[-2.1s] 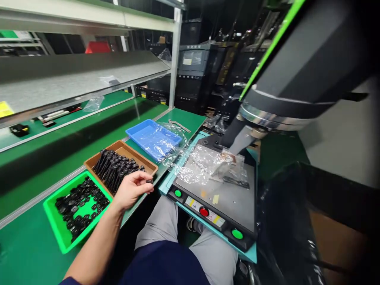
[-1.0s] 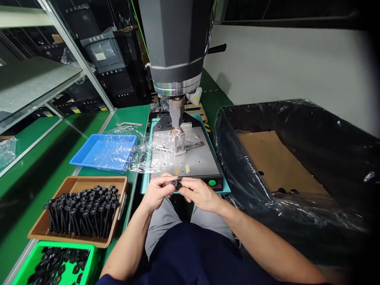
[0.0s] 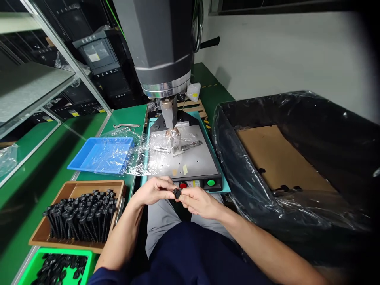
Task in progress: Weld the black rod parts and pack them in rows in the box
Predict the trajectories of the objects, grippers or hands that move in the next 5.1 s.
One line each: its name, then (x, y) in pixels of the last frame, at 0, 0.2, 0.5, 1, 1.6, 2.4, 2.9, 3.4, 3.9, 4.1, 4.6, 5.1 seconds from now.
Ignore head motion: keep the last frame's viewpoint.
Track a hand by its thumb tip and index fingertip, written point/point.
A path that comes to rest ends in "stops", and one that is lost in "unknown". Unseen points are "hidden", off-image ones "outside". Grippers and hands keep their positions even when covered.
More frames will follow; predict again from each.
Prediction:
black rod with round head: (179, 194) (181, 192) (196, 196) (199, 168) (178, 153) (176, 135) stops
left hand: (176, 198)/(182, 192) (180, 197)/(184, 196) (181, 184)/(183, 178) (166, 170)/(164, 170) (156, 177)/(155, 175) (159, 181)/(157, 180) (161, 181)/(159, 182) (167, 181)/(165, 183) (164, 186)/(162, 189) (163, 186)/(161, 189) (163, 186)/(162, 189) (163, 190)/(162, 192)
right hand: (178, 196)/(180, 205) (180, 194)/(182, 203) (188, 180)/(188, 193) (197, 157)/(194, 158) (176, 149)/(176, 145) (171, 136)/(171, 131) (177, 123)/(175, 125) (172, 125)/(172, 122) (181, 131)/(185, 124) (182, 130)/(187, 124) (184, 129)/(188, 125) (181, 115)/(186, 112)

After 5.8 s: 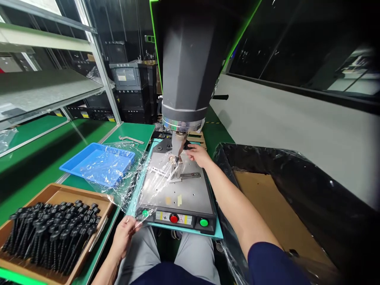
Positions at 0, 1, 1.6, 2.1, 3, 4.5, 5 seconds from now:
black rod with round head: (178, 160) (178, 160) (178, 160) hidden hidden (186, 184) (163, 216)
clear plastic film: (141, 176) (140, 175) (140, 175) (140, 175) (142, 180) (132, 177) (132, 177)
left hand: (137, 219)/(134, 223) (134, 222)/(133, 223) (142, 219)/(136, 211) (142, 214)/(136, 209) (134, 214)/(144, 207) (148, 239)/(149, 234) (159, 228)/(161, 222)
right hand: (183, 151)/(186, 147) (203, 158)/(202, 158) (205, 222)/(213, 210) (205, 223)/(214, 209) (199, 199)/(198, 194) (182, 187)/(185, 181) (153, 227)/(160, 216)

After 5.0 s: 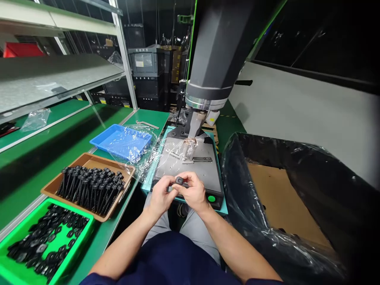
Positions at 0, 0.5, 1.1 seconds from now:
black rod with round head: (180, 181) (168, 188) (151, 192)
left hand: (178, 188)/(179, 184) (164, 191)/(165, 190) (153, 199)/(154, 198)
right hand: (173, 185)/(179, 179) (160, 194)/(166, 185) (144, 199)/(148, 190)

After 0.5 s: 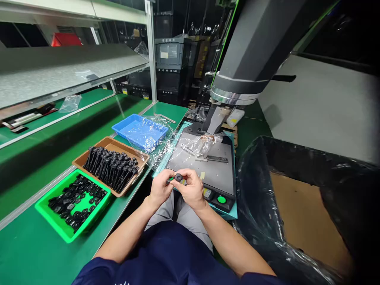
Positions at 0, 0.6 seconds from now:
black rod with round head: (179, 178) (162, 180)
left hand: (176, 180)/(177, 179) (165, 185)/(165, 184)
right hand: (172, 181)/(179, 174) (156, 183)/(161, 176)

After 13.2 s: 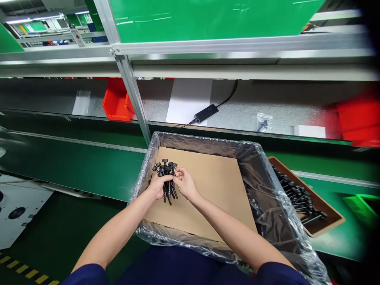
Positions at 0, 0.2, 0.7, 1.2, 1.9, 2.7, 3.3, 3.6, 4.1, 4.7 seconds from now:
bunch of black rods: (166, 177) (161, 173) (152, 168) (154, 169) (152, 168) (157, 171) (155, 168) stops
black rod with round head: hidden (169, 166) (163, 153) stops
black rod with round head: hidden hidden hidden hidden hidden (165, 167) (166, 154) stops
black rod with round head: hidden hidden hidden hidden hidden hidden hidden hidden (175, 159) (166, 160)
left hand: (174, 178)/(173, 173) (168, 173)/(166, 171) (159, 166)/(157, 165) (162, 167)/(160, 165) (160, 164)/(159, 164) (167, 171)/(164, 165) (163, 167)/(162, 166) stops
right hand: (173, 177)/(174, 171) (169, 171)/(169, 167) (161, 156)/(162, 155) (162, 159)/(162, 166) (165, 160)/(162, 160) (163, 170)/(164, 169) (164, 153)/(166, 152) (165, 152)/(167, 155) (172, 156)/(173, 160) (166, 160)/(162, 160)

